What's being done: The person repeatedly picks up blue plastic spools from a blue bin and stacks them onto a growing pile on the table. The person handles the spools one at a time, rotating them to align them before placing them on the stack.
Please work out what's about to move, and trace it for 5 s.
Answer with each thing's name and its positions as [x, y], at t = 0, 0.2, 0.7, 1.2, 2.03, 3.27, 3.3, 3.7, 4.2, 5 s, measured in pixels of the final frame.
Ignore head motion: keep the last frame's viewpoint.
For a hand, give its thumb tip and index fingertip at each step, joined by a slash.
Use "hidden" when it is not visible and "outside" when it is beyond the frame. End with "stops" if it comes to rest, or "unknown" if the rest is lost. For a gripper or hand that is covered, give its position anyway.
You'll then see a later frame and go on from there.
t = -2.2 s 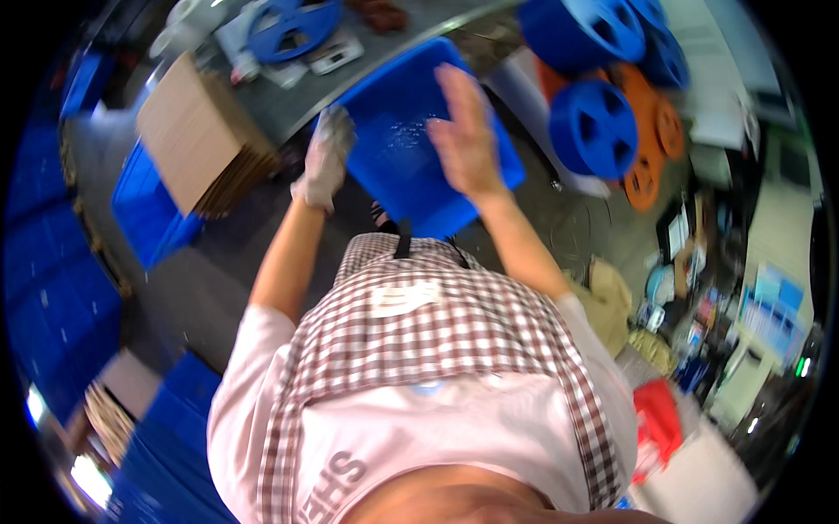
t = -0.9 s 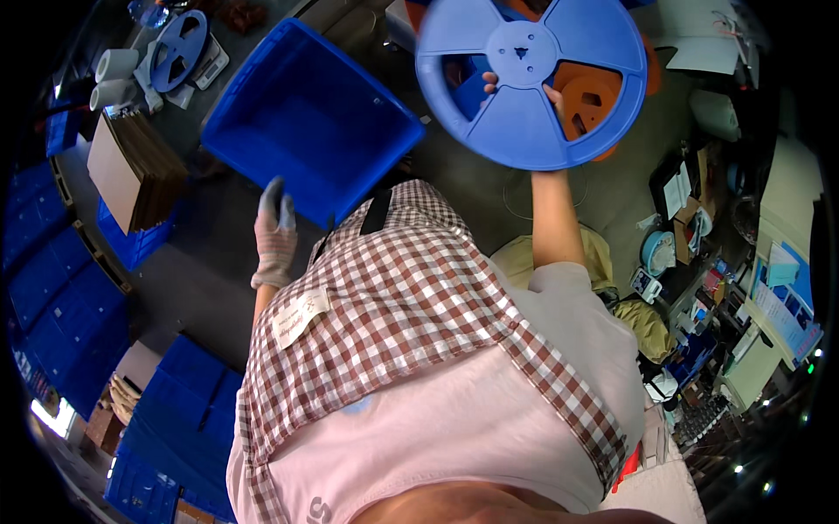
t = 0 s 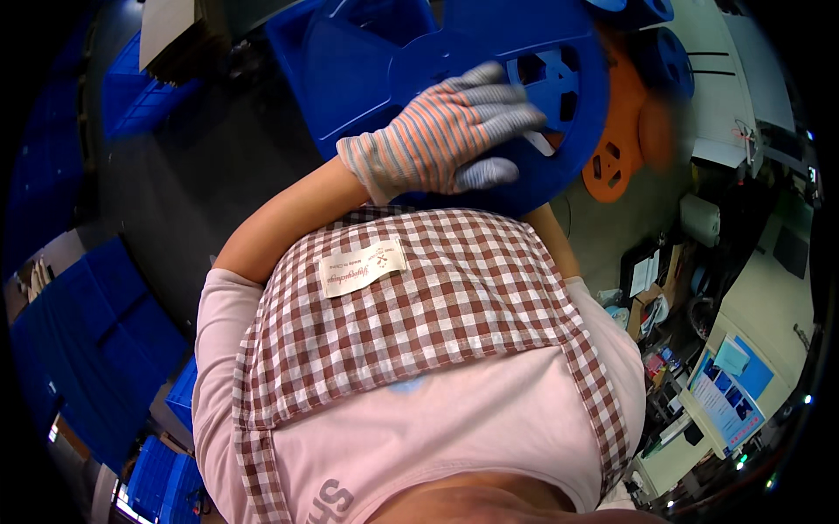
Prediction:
blue plastic spool: [447, 59] [461, 71] [443, 89] [435, 81] [380, 97] [381, 80] [382, 85] [391, 81] stops
blue plastic spool: [552, 85] [552, 85] [552, 85] [552, 85] [552, 85] [552, 85] [552, 85] [552, 85] [552, 85] [549, 134]
left hand: [517, 173]/[539, 123] [471, 177]/[496, 148] [452, 132]/[419, 34] [316, 87]/[291, 43] [329, 50]/[316, 22] [345, 275]/[338, 262] [351, 300]/[343, 287] [349, 334]/[346, 326] [349, 253]/[349, 242] [352, 253]/[348, 230]
right hand: [506, 93]/[451, 93] [507, 87]/[449, 85] [500, 103]/[429, 104] [497, 95]/[429, 104] [467, 103]/[407, 124] [410, 122]/[414, 116] [407, 126]/[412, 120] [413, 157]/[416, 141] [353, 187]/[342, 174] [530, 144]/[575, 145]

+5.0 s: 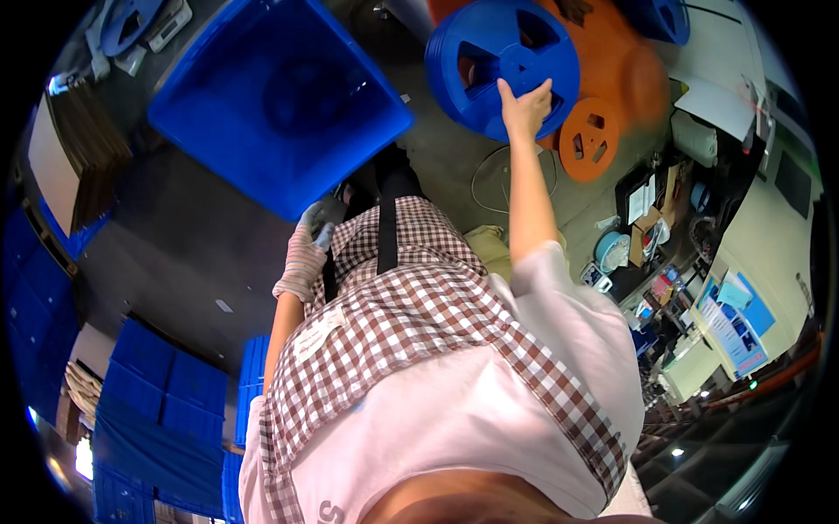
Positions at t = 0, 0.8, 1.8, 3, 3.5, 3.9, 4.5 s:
blue plastic spool: [304, 94] [304, 94] [304, 94] [304, 94] [304, 94] [304, 94] [351, 101]
blue plastic spool: [519, 69] [481, 373] [373, 379] [325, 294] [302, 258] [322, 118] [335, 101]
left hand: [329, 227]/[320, 205] [430, 283]/[417, 235] [403, 338]/[405, 290] [346, 220]/[296, 181] [292, 176]/[289, 162] [325, 320]/[318, 309] [369, 343]/[363, 336]
right hand: [497, 82]/[550, 79] [540, 208]/[448, 185] [458, 200]/[387, 210] [537, 179]/[430, 169] [422, 181]/[389, 167] [321, 160]/[337, 133] [290, 145]/[310, 117]

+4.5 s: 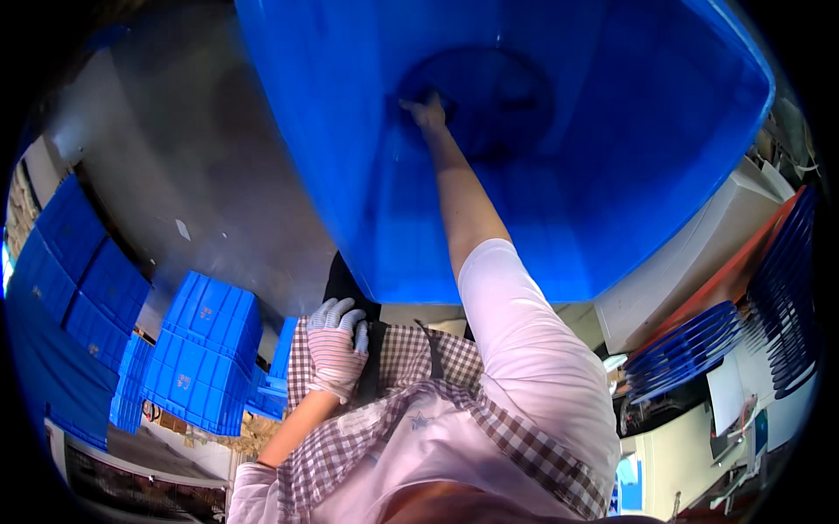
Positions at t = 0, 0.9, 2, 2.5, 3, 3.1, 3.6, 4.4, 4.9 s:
blue plastic spool: [477, 105] [519, 105] hidden hidden hidden hidden hidden hidden hidden
blue plastic spool: [477, 97] [510, 105] hidden hidden hidden hidden hidden hidden hidden
blue plastic spool: [688, 359] [688, 359] [667, 301] outside outside outside outside [443, 482] [442, 377]
left hand: [361, 323]/[360, 314] [342, 266]/[340, 260] [367, 212]/[366, 201] [619, 418]/[679, 417] [501, 515]/[544, 515] [463, 521]/[491, 517] [541, 445]/[580, 442] [470, 380]/[432, 274] [303, 265]/[311, 196]
right hand: [398, 94]/[428, 85] [524, 152]/[527, 142] [608, 239]/[635, 264] [670, 402]/[664, 378] [615, 435]/[598, 426] [608, 462]/[556, 475] [589, 406]/[522, 403] [613, 424]/[588, 370] [596, 330]/[586, 289]

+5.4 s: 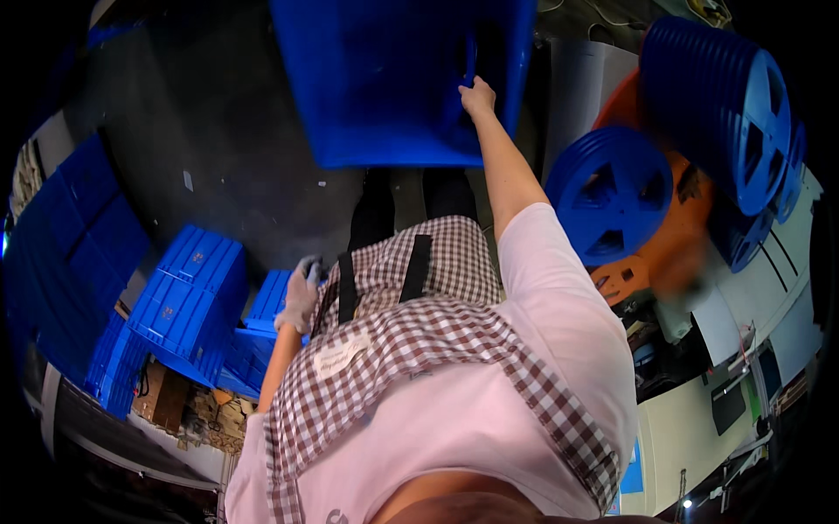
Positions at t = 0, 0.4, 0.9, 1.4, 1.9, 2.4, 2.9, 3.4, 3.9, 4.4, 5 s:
blue plastic spool: [469, 63] [478, 88] hidden hidden hidden hidden hidden hidden hidden hidden hidden
blue plastic spool: [619, 199] [619, 199] [614, 200] [641, 250] [579, 210] [557, 257] [527, 216] [499, 193] [474, 205] [430, 122] [482, 91]
left hand: [317, 266]/[319, 258] [311, 247]/[313, 241] [309, 172]/[314, 165] [508, 172]/[565, 139] [471, 216]/[528, 184] [428, 171]/[470, 133] [556, 91]/[527, 95] [588, 196]/[648, 171] [395, 53]/[370, 2] [357, 116]/[350, 106] [296, 292]/[296, 284]
right hand: [459, 86]/[467, 76] [478, 128]/[488, 112] [580, 183]/[613, 206] [604, 196]/[560, 145] [585, 177]/[571, 149] [576, 180]/[521, 132] [541, 197]/[487, 144] [555, 187]/[502, 142] [547, 184]/[487, 151] [529, 141]/[523, 135] [467, 108]/[474, 93]

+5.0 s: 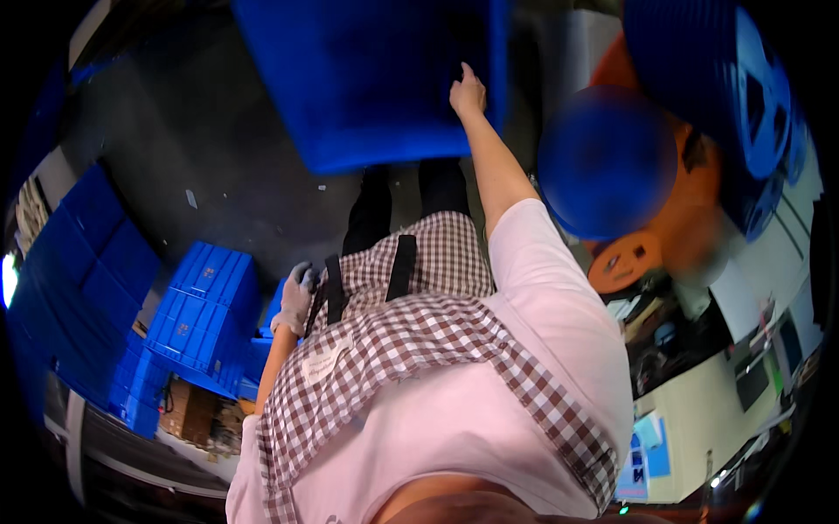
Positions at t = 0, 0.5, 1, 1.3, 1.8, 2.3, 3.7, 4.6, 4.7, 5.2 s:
blue plastic spool: [612, 164] [587, 141] [572, 124] [515, 96] [484, 80] [463, 84] [456, 70] [444, 51] [458, 42] hidden
blue plastic spool: hidden hidden [579, 114] [579, 114] [579, 114] [579, 114] [579, 114] [579, 114] [579, 114] [592, 136]
left hand: [310, 272]/[310, 265] [315, 184]/[319, 176] [387, 112]/[394, 87] [462, 167]/[502, 136] [522, 122]/[563, 79] [497, 88]/[538, 60] [430, 38]/[431, 41] [319, 274]/[321, 262] [323, 244]/[325, 233] [334, 183]/[341, 174]
right hand: [455, 79]/[461, 65] [563, 137]/[598, 165] [575, 160]/[550, 129] [550, 143]/[526, 120] [515, 130]/[502, 108] [503, 133]/[473, 110] [575, 157]/[537, 112] [439, 81]/[451, 71] [458, 75]/[467, 61] [568, 132]/[604, 158]

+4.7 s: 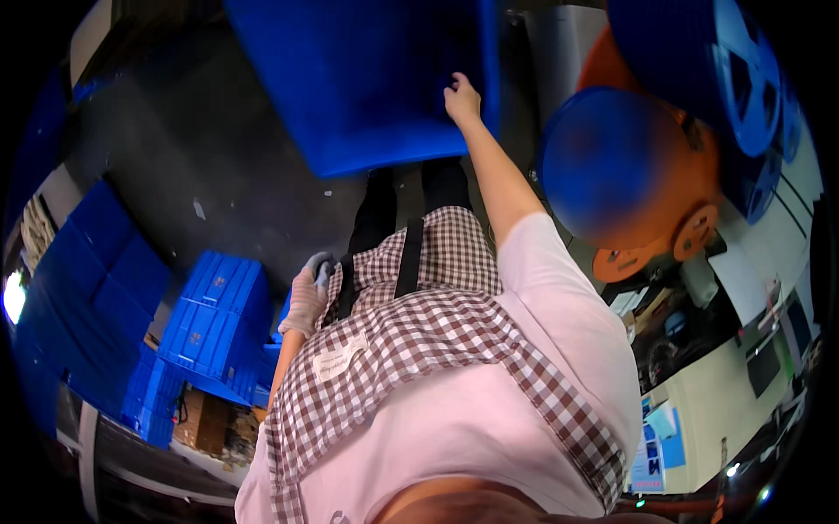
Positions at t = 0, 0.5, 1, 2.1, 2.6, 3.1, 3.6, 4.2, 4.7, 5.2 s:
blue plastic spool: [604, 162] [582, 149] [496, 127] [325, 173] [355, 131] [361, 148] [385, 106] [381, 120] [387, 126] [397, 131]
left hand: [324, 266]/[326, 255] [332, 206]/[339, 196] [401, 137]/[408, 113] [287, 134]/[267, 117] [401, 89]/[399, 51] [292, 106]/[278, 87] [386, 56]/[376, 59] [376, 48]/[381, 52] [376, 121]/[362, 72] [292, 72]/[292, 49]
right hand: [448, 92]/[455, 77] [557, 142]/[594, 164] [493, 151]/[528, 118] [416, 92]/[365, 123] [437, 91]/[379, 110] [458, 95]/[396, 111] [457, 111]/[415, 109] [455, 112]/[410, 111] [467, 117]/[421, 111] [479, 108]/[429, 115]

